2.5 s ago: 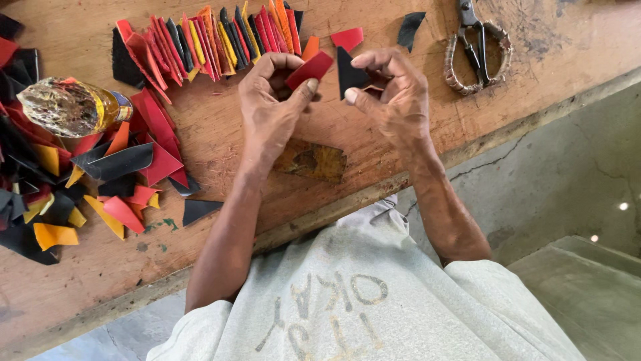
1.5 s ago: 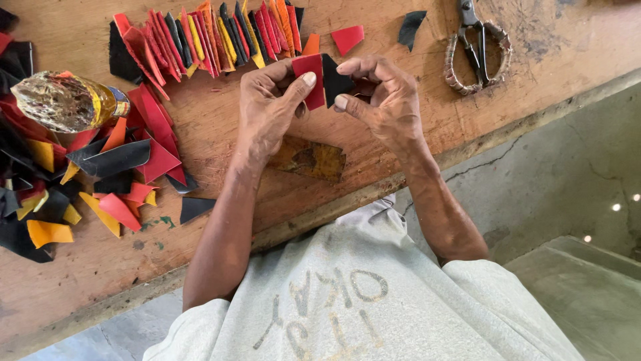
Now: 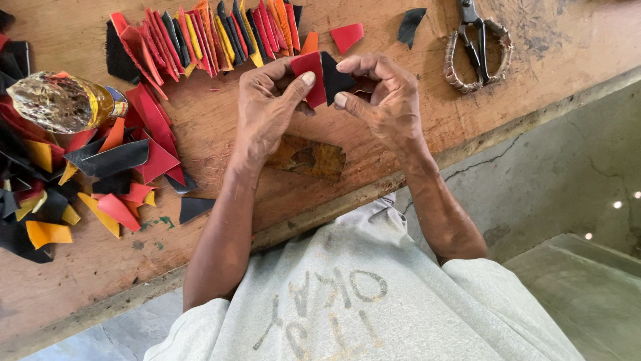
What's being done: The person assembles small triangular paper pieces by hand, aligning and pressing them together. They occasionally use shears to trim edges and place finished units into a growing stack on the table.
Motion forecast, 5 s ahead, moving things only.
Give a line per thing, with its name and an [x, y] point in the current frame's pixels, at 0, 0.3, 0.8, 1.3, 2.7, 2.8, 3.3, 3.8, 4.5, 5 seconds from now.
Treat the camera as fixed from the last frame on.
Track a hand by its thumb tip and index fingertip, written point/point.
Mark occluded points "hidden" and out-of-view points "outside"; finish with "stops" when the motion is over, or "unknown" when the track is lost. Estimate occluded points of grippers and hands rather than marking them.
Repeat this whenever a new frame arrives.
red four-sided piece: [309, 77] [309, 77] [309, 78] [316, 93] [311, 85] [310, 85] [315, 73] [315, 74] [317, 71] [325, 84]
black triangular piece: [335, 78] [335, 78] [334, 80] [341, 101] [332, 87] [333, 86] [341, 76] [341, 76] [342, 71] [346, 83]
left hand: [311, 75]/[312, 62] [310, 75]/[314, 64] [312, 76]/[313, 65] [323, 83]/[325, 81] [318, 84]/[320, 67] [318, 83]/[317, 65] [321, 91]/[317, 60] [325, 93]/[320, 63] [325, 89]/[322, 68] [329, 99]/[327, 79]
right hand: [337, 96]/[343, 69] [336, 98]/[343, 70] [338, 95]/[343, 75] [340, 81]/[342, 75] [335, 86]/[334, 62] [335, 85]/[336, 62] [339, 97]/[336, 69] [339, 97]/[338, 79] [340, 90]/[337, 72] [340, 91]/[340, 83]

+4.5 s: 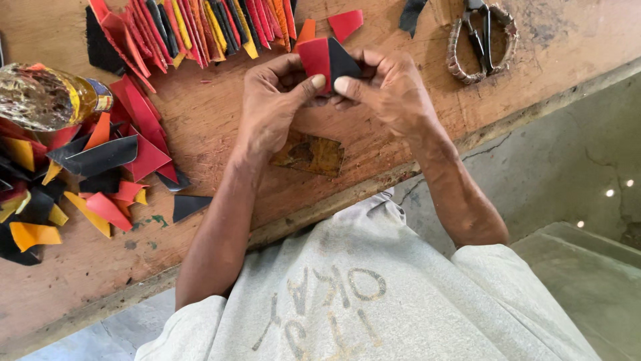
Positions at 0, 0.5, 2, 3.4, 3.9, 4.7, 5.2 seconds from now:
red four-sided piece: [316, 62] [324, 75] [332, 117] [338, 114] [344, 109] [347, 104] [349, 103]
black triangular piece: [342, 62] [346, 74] [354, 105] [357, 120] [360, 117] [366, 107] [364, 93]
small red wedge piece: [346, 24] [346, 24] [346, 24] [346, 24] [376, 69] [376, 89] [364, 114]
left hand: [323, 81]/[320, 59] [328, 91]/[326, 71] [335, 88]/[338, 85] [334, 113]/[330, 93] [335, 117]/[328, 101] [341, 120]/[330, 99] [341, 116]/[337, 101]
right hand: [340, 82]/[336, 63] [340, 83]/[339, 75] [347, 115]/[349, 108] [355, 82]/[362, 75] [379, 77]/[391, 70] [376, 93]/[378, 88] [358, 118]/[372, 110]

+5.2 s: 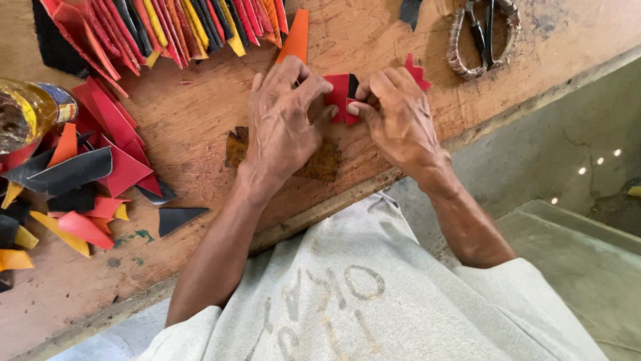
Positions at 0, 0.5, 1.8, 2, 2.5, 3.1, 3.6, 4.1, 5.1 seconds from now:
red four-sided piece: [338, 96] [339, 95] [334, 85] [334, 81] [335, 84] [336, 86] [347, 95] [336, 96] hidden
black triangular piece: [354, 85] [358, 111] [352, 75] [350, 70] [354, 79] hidden hidden [360, 91] hidden
small red wedge piece: [355, 108] [358, 90] [363, 90] [360, 79] [364, 102] [343, 63] [355, 66] [385, 33] [385, 33]
left hand: [329, 110]/[324, 94] [332, 113]/[333, 106] [317, 110]/[329, 102] [329, 109]/[328, 109] [324, 109]/[334, 102] [329, 111]/[337, 98] [339, 114]/[338, 107] [330, 104]/[319, 76] [267, 31]/outside
right hand: [347, 110]/[362, 102] [351, 84]/[368, 88] [353, 83]/[365, 88] [353, 88]/[363, 87] [358, 95]/[367, 99] [333, 76]/[346, 70] [338, 73]/[358, 58] [390, 19]/outside outside

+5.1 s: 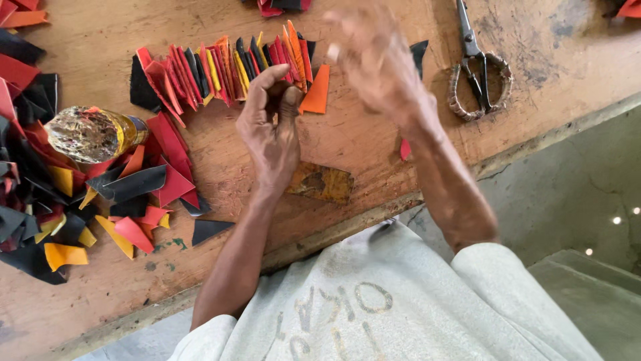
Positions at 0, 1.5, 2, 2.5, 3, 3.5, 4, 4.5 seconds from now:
orange tapered piece: [317, 91] [349, 106] [349, 109] [335, 110] [325, 137] stops
red jagged pointed piece: [405, 148] [408, 124] [373, 110] [377, 149] stops
black notched piece: [311, 50] [311, 50] [311, 50] [311, 50] [313, 49] [308, 47] [381, 50] [327, 114]
red triangular piece: [306, 59] [306, 59] [306, 59] [306, 59] [307, 56] [302, 46] [369, 38] [327, 98]
left hand: [293, 88]/[286, 67] [339, 121]/[340, 99] [338, 122]/[340, 102] [327, 114]/[325, 107] [302, 86]/[294, 52] [300, 86]/[294, 54] [308, 95]/[292, 57] [313, 98]/[318, 82]
right hand: [328, 49]/[332, 24] [397, 125]/[407, 115] [370, 104]/[368, 90] [381, 113]/[374, 98] [313, 65]/[315, 47] [307, 62]/[309, 41] [387, 32]/[392, 40] [331, 107]/[325, 87]

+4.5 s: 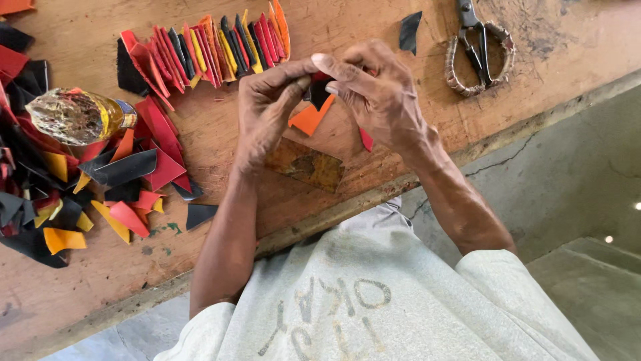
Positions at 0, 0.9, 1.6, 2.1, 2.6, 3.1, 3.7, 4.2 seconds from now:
orange tapered piece: [309, 117] [324, 106] [318, 96] [310, 95] [312, 91] [309, 83] [309, 91] [308, 91]
black notched piece: [319, 93] [365, 80] [357, 75] [360, 95] [342, 86] [341, 88] [334, 93] [333, 94]
left hand: [308, 78]/[313, 61] [316, 102]/[299, 95] [318, 112]/[315, 68] [310, 98]/[309, 60] [315, 91]/[300, 70] [316, 96]/[305, 55] [316, 92]/[307, 68] [316, 91]/[307, 68]
right hand: [327, 88]/[319, 65] [370, 88]/[371, 68] [363, 85]/[367, 64] [368, 93]/[369, 86] [340, 102]/[349, 78] [336, 114]/[345, 76] [332, 122]/[339, 78] [331, 123]/[336, 79]

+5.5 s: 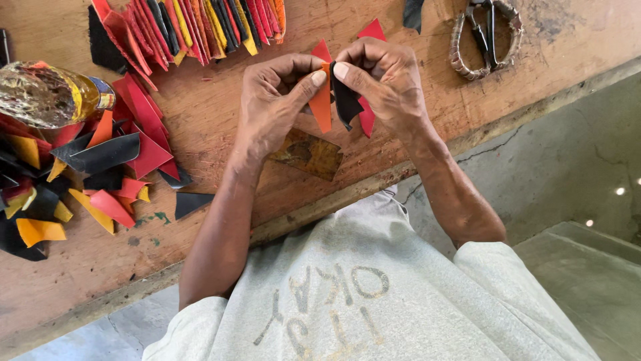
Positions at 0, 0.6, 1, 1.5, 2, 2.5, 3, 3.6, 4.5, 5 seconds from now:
orange tapered piece: [320, 100] [317, 101] [318, 97] [323, 102] [316, 88] [315, 90] [314, 90] [311, 65] [310, 64] [311, 71]
black notched piece: [346, 100] [346, 101] [344, 101] [345, 103] [340, 92] [338, 95] [337, 95] [332, 67] [332, 65] [335, 72]
left hand: [322, 76]/[325, 66] [317, 75]/[324, 68] [320, 74]/[322, 62] [324, 79]/[325, 67] [319, 76]/[315, 45] [317, 74]/[312, 51] [315, 75]/[312, 53] [316, 69]/[309, 44] [323, 76]/[310, 46] [323, 89]/[315, 49]
right hand: [338, 67]/[337, 70] [340, 69]/[339, 70] [338, 69]/[338, 68] [337, 68]/[338, 70] [339, 71]/[342, 57] [334, 73]/[339, 60] [332, 73]/[336, 61] [334, 79]/[333, 61] [331, 78]/[336, 71] [342, 92]/[340, 73]

